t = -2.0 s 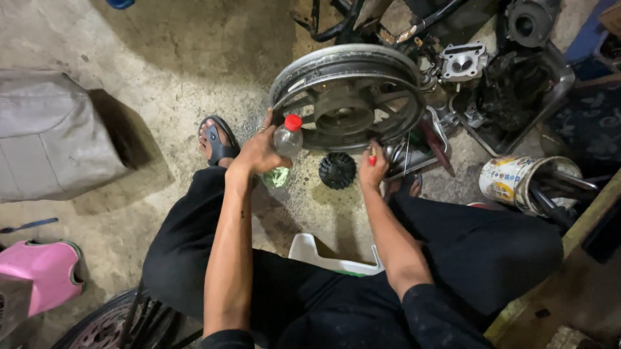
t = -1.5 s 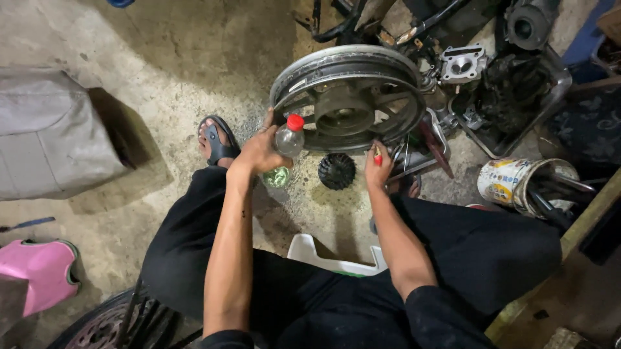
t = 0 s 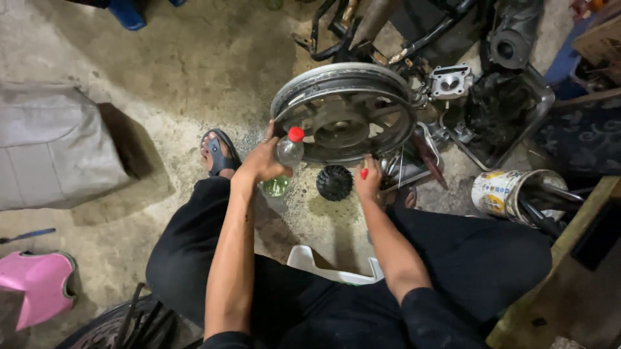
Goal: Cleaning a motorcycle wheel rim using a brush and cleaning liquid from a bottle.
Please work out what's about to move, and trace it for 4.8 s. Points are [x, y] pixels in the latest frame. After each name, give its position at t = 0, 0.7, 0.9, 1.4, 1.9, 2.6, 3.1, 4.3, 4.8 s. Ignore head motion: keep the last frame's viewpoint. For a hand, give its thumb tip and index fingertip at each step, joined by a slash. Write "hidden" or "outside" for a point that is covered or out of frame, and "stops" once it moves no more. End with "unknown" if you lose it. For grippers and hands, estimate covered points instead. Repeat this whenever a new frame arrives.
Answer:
clear plastic bottle with red cap: [285, 161] [284, 161] [285, 161] [284, 162] [284, 157] [275, 160] [275, 158] [271, 173] [261, 171]
wooden paintbrush with red-tipped handle: [365, 165] [368, 165] [373, 158] [376, 156] [344, 165] [308, 156] [322, 163] [334, 153] [342, 149]
left hand: [292, 174]/[284, 142] [291, 177]/[282, 144] [291, 176]/[283, 145] [289, 176]/[280, 146] [290, 171]/[284, 141] [274, 169]/[278, 148] [274, 168]/[279, 149] [285, 184]/[269, 159] [279, 183]/[264, 156]
right hand: [359, 165]/[364, 155] [365, 163]/[366, 157] [368, 157]/[369, 151] [373, 151]/[373, 146] [340, 166]/[339, 160] [300, 157]/[297, 151] [315, 160]/[313, 154] [330, 151]/[329, 146] [346, 150]/[346, 143]

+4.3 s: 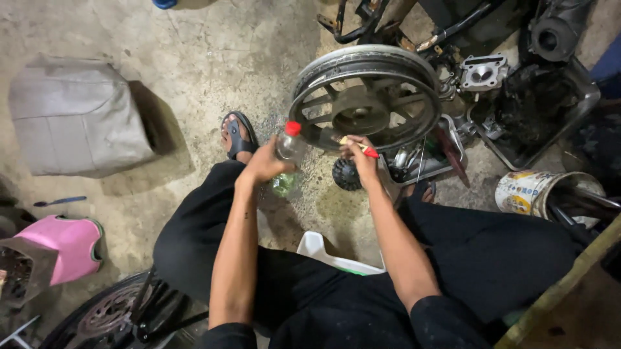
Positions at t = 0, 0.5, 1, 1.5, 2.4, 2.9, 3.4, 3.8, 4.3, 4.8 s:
clear plastic bottle with red cap: [287, 159] [278, 156] [269, 149] [263, 147] [263, 146] [278, 133] [285, 124] [293, 122] [293, 124] [291, 127]
wooden paintbrush with red-tipped handle: [353, 144] [361, 139] [358, 145] [357, 148] [357, 147] [351, 141] [351, 141] [343, 130] [342, 152] [331, 155]
left hand: [301, 170]/[287, 145] [295, 169]/[282, 142] [282, 159]/[284, 136] [272, 147]/[282, 132] [275, 150]/[281, 131] [287, 148]/[277, 113] [293, 140]/[300, 108] [289, 139]/[301, 117] [291, 143]/[305, 117] [292, 146]/[304, 121]
right hand: [349, 141]/[348, 136] [365, 141]/[366, 134] [363, 144]/[361, 137] [361, 147]/[359, 140] [362, 146]/[359, 139] [353, 138]/[351, 133] [365, 135]/[360, 143] [353, 124]/[343, 124] [338, 148]/[337, 149] [331, 149]/[332, 151]

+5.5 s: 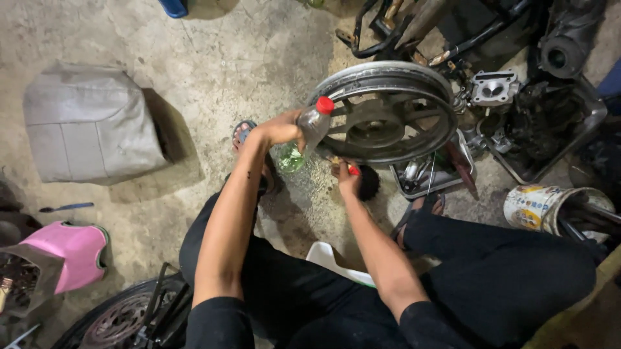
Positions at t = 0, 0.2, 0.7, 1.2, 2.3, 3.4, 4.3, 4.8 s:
wooden paintbrush with red-tipped handle: [341, 163] [336, 160] [331, 169] [338, 173] [337, 170] [334, 160] [336, 141] [344, 141]
right hand: [339, 159]/[339, 158] [328, 156]/[329, 157] [324, 171]/[325, 163] [334, 176]/[334, 169] [330, 169]/[332, 163] [329, 160]/[330, 155] [340, 143]/[340, 140] [347, 145]/[345, 135]

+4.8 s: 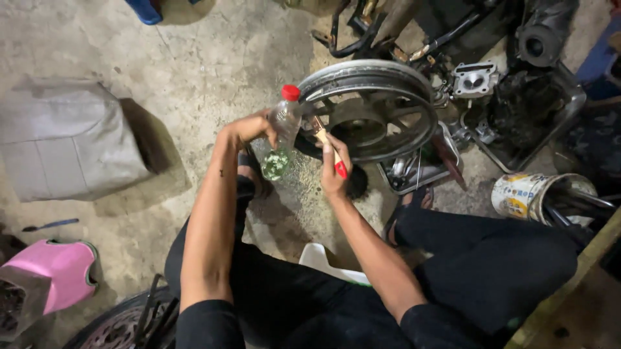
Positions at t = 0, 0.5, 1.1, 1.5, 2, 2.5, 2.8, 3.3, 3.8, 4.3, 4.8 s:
clear plastic bottle with red cap: [282, 133] [280, 133] [264, 123] [253, 126] [263, 143] [259, 142] stops
wooden paintbrush with red-tipped handle: [325, 142] [311, 150] [322, 165] [328, 166] [329, 165] [353, 133] [344, 133] [333, 140] [306, 148] [304, 149] [300, 155]
left hand: [283, 149]/[297, 128] [281, 149]/[293, 125] [271, 140]/[275, 106] [270, 132]/[245, 113] [274, 146]/[251, 123] [284, 108]/[284, 88] [305, 107]/[298, 102] [294, 95]/[290, 103] [296, 87]/[296, 103] [281, 82]/[286, 91] [301, 88]/[305, 103]
right hand: [327, 146]/[326, 136] [308, 151]/[307, 145] [318, 165]/[317, 158] [328, 168]/[326, 163] [328, 167]/[327, 162] [357, 143]/[357, 128] [345, 144]/[349, 127] [331, 146]/[333, 131] [305, 156]/[302, 142] [303, 157]/[301, 142] [298, 163]/[295, 148]

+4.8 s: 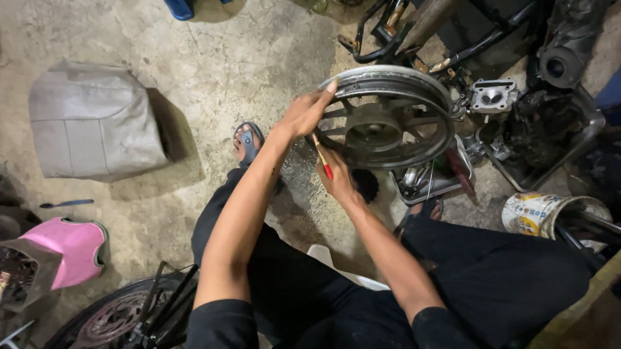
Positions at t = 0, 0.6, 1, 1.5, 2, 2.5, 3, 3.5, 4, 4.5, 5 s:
wooden paintbrush with red-tipped handle: [320, 153] [317, 160] [320, 157] [339, 142] [322, 134] [321, 139] [325, 141] [348, 147] [328, 145] [327, 151] [325, 152]
left hand: [333, 86]/[332, 102] [334, 83]/[329, 99] [333, 84]/[327, 102] [340, 92]/[332, 102] [341, 98]/[335, 102] [343, 104]/[335, 104] [342, 105]/[334, 103] [343, 107]/[334, 103] stops
right hand: [317, 161]/[316, 146] [316, 168]/[312, 153] [319, 167]/[318, 152] [330, 145]/[336, 132] [318, 140]/[322, 126] [318, 148]/[325, 134] [323, 150]/[327, 140] [340, 154]/[341, 142] [324, 152]/[323, 142] stops

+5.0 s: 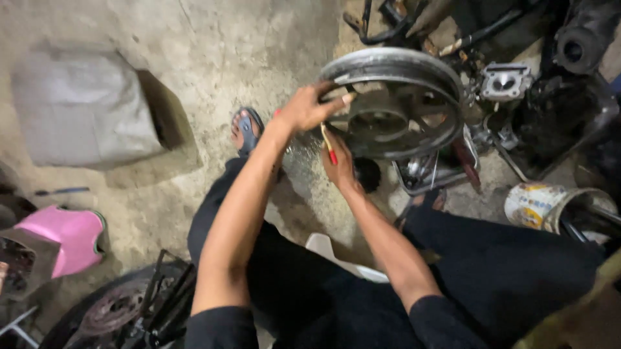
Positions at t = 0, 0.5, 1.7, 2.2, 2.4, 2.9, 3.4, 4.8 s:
wooden paintbrush with red-tipped handle: [327, 142] [324, 144] [331, 148] [329, 149] [333, 151] [335, 152] [336, 148] [336, 141]
left hand: [350, 100]/[338, 90] [350, 101]/[337, 92] [350, 100]/[339, 91] [350, 102]/[339, 91] [350, 102]/[337, 90] [348, 103]/[335, 93] [348, 102]/[334, 90] [348, 118]/[337, 94]
right hand: [324, 147]/[323, 129] [322, 151]/[321, 136] [329, 155]/[328, 138] [327, 157]/[326, 141] [329, 156]/[330, 143] [332, 157]/[332, 145] [331, 155]/[332, 144] [333, 146]/[331, 135]

